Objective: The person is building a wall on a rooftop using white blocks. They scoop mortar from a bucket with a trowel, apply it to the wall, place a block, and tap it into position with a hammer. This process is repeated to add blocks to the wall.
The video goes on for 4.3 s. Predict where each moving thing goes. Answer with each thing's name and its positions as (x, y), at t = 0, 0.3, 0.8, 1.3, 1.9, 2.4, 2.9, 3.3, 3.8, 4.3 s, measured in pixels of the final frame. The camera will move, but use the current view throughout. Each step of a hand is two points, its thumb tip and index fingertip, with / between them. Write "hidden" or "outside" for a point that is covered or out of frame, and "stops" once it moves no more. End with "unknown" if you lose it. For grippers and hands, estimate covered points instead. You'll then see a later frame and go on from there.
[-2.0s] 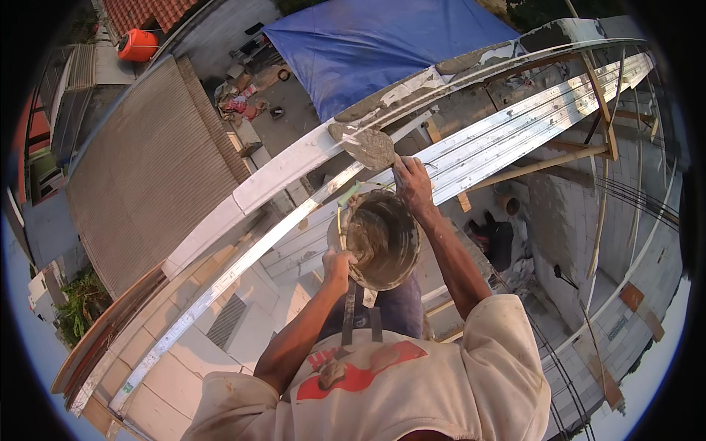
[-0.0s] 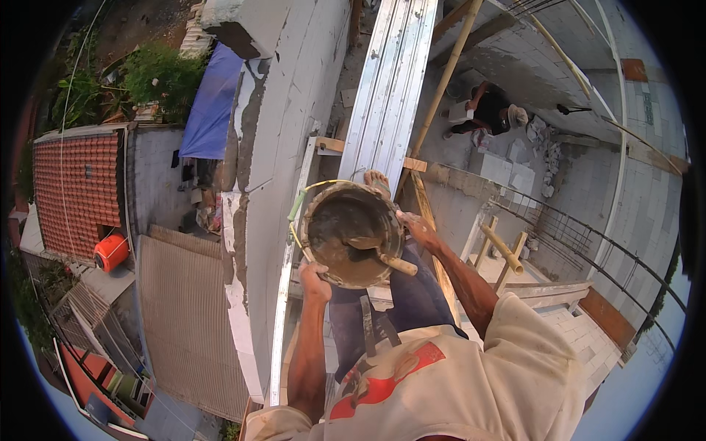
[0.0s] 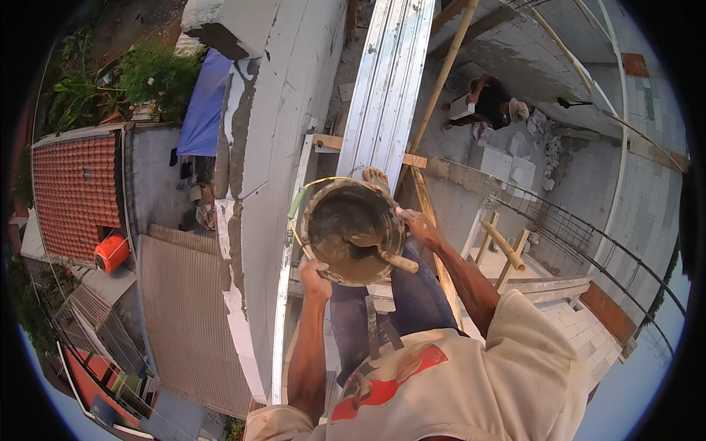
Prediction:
mortar bucket with green handle grip: (350, 232) (371, 169) (382, 141) stops
long white building block: (461, 107) (461, 107) (461, 107) (461, 107) (474, 100) (538, 185) (459, 321) (342, 313) (256, 256) (205, 187)
left hand: (322, 264)/(318, 248) (344, 197)/(340, 188) (354, 168)/(352, 165) (338, 235)/(336, 234) (339, 259)/(338, 258) (417, 227)/(387, 193) (372, 329)/(349, 309) (323, 365)/(293, 358) (277, 359)/(238, 351) (228, 291)/(186, 282)
right hand: (399, 206)/(401, 219) (414, 158)/(408, 169) (417, 136)/(421, 141) (463, 131)/(483, 119) (475, 125)/(488, 115) (602, 236)/(605, 188) (619, 375)/(642, 316) (448, 247)/(391, 202) (294, 150)/(208, 143) (225, 45)/(170, 68)

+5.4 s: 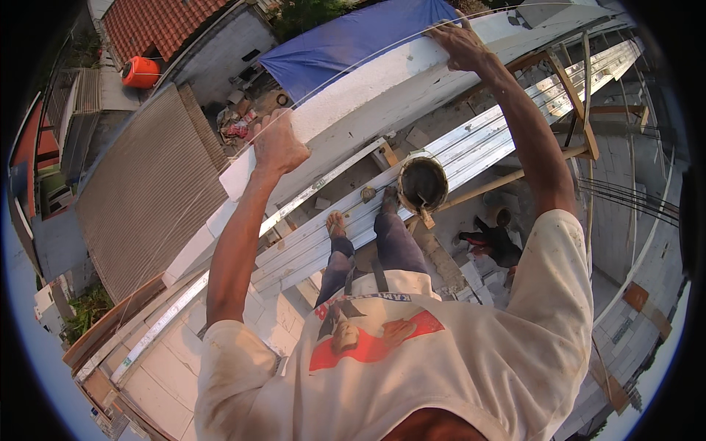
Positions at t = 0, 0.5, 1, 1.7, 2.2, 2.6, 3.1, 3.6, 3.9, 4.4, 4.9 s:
wooden-handled claw hammer: hidden hidden hidden hidden hidden hidden hidden hidden (616, 61) (576, 78) (481, 119)
left hand: (300, 146)/(288, 116) (315, 151)/(290, 108) (317, 136)/(288, 96) (342, 249)/(338, 240) (341, 240)/(337, 238) (399, 181)/(392, 185) (438, 132)/(432, 141) (439, 182)/(431, 188) (512, 135)/(496, 125) (526, 129)/(518, 122) (371, 137)/(345, 113)
right hand: (450, 65)/(424, 37) (451, 145)/(461, 124) (422, 299)/(426, 300) (410, 306)/(418, 304) (458, 280)/(454, 276) (600, 165)/(594, 164) unknown

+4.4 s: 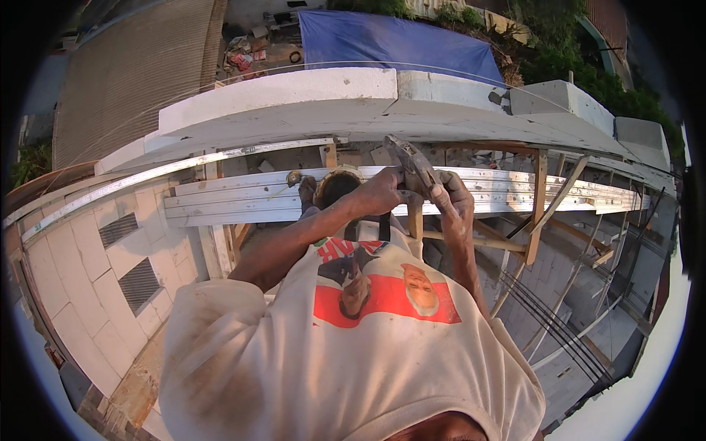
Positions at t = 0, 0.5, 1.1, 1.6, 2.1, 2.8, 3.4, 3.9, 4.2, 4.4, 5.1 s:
long white building block: (278, 96) (278, 96) (278, 96) (278, 96) (278, 96) (278, 96) (264, 102) (261, 97) (262, 99) (264, 96) (279, 96)
wooden-handled claw hammer: (419, 173) (353, 168) (360, 139) (325, 138) (307, 142) (244, 177) (278, 77) (277, 81) (277, 84) (279, 82) (354, 93)
left hand: (422, 200)/(423, 191) (279, 136)/(266, 106) (287, 111)/(282, 70) (288, 110)/(284, 70) (287, 110)/(285, 70) (249, 121)/(248, 73) (165, 117)/(171, 111) (166, 110)/(171, 103) (166, 114)/(170, 107) (165, 115)/(170, 107) (261, 118)/(246, 74)
right hand: (423, 193)/(430, 177) (389, 184)/(407, 174) (399, 147)/(409, 130) (364, 148)/(373, 132) (345, 154)/(355, 134) (316, 174)/(327, 153) (369, 102)/(374, 74) (370, 101)/(380, 76) (368, 104)/(379, 76) (366, 104)/(377, 75) (418, 146)/(436, 130)

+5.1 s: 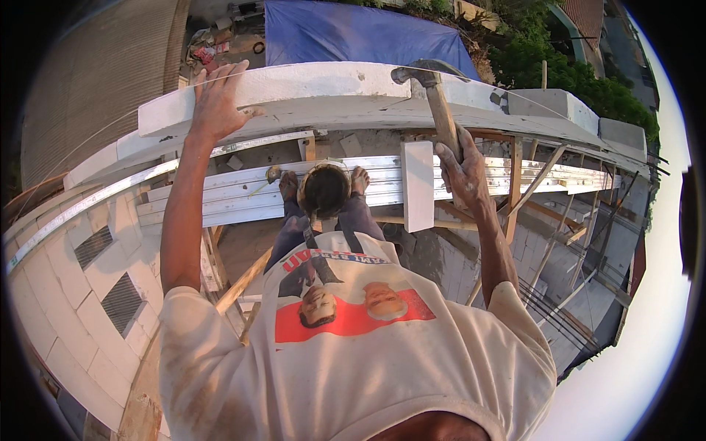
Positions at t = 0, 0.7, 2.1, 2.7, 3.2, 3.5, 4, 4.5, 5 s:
wooden-handled claw hammer: (438, 107) (115, 33) (55, 79) (353, 154) (428, 88) (426, 83) (417, 102) (416, 105) (399, 149)
left hand: (261, 112)/(245, 63) (281, 103)/(268, 62) (284, 107)/(266, 62) (292, 111)/(281, 58) (300, 102)/(296, 56) (296, 102)/(295, 59) (283, 89)/(278, 60) (270, 87)/(275, 65) (271, 85)/(276, 61)
right hand: (437, 147)/(449, 130) (136, 21)/(124, 8) (71, 77)/(78, 38) (364, 197)/(369, 141) (428, 122)/(436, 86) (434, 117)/(437, 89) (425, 129)/(423, 94) (425, 132)/(425, 105) (403, 176)/(412, 165)

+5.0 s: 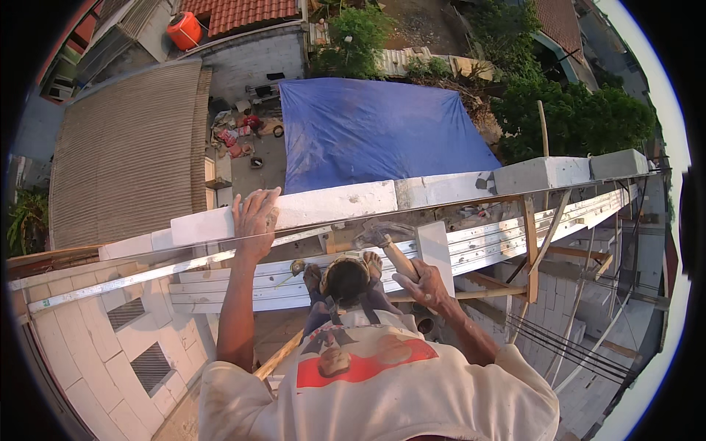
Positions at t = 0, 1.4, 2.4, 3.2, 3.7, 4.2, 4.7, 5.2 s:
mortar bucket with green handle grip: (346, 279) (346, 279) (346, 279) (346, 279) (346, 279) (346, 279) (346, 285) (311, 299)
wooden-handled trowel: hidden hidden hidden hidden (335, 304) (347, 294) (342, 295) (300, 309)
wooden-handled claw hammer: (394, 254) (579, 171) (569, 223) stops
left hand: (277, 212)/(277, 190) (302, 305)/(292, 297) (292, 326)/(291, 330) (220, 314)/(221, 316) (215, 301)/(218, 303) (307, 281)/(302, 275) (332, 285)/(329, 281) (300, 280)/(295, 276)
right hand: (398, 278)/(407, 265) (573, 195)/(586, 177) (389, 272)/(387, 264) (339, 362)/(341, 356) (334, 348)/(333, 341) (340, 302)/(346, 301) (339, 312)/(344, 311) (290, 330)/(296, 325)

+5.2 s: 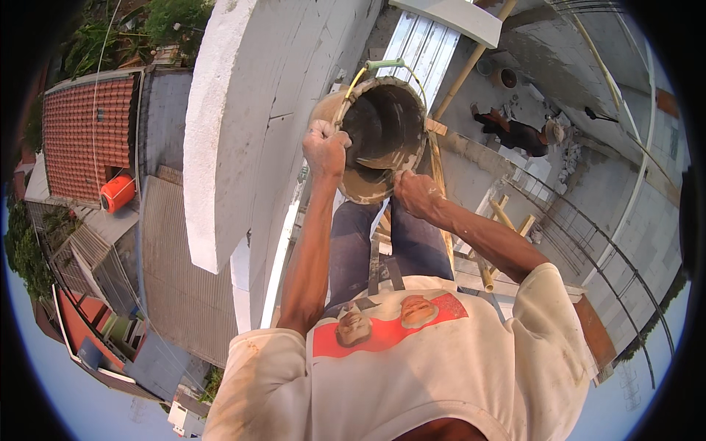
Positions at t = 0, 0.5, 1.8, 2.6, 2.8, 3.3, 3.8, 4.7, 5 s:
mortar bucket with green handle grip: (375, 138) (379, 128) (383, 151) (360, 169) (364, 173) (369, 150) (358, 152) (357, 161) (367, 153)
wooden-handled trowel: (386, 163) (393, 175) outside (404, 148) (391, 164) (383, 205) (351, 3) (270, 1) outside
left hand: (343, 136)/(332, 140) (325, 137)/(312, 138) (355, 189)/(346, 184) (329, 196)/(325, 194) (326, 185)/(316, 188) (320, 158)/(310, 160) (321, 180)/(318, 177) (327, 193)/(317, 189) (328, 178)/(318, 178)
right hand: (406, 193)/(405, 182) (414, 215)/(417, 199) outside (426, 179)/(427, 158) (429, 191)/(425, 172) (411, 225)/(419, 213) (375, 59)/(377, 66) (333, 2)/outside (444, 51)/(444, 33)

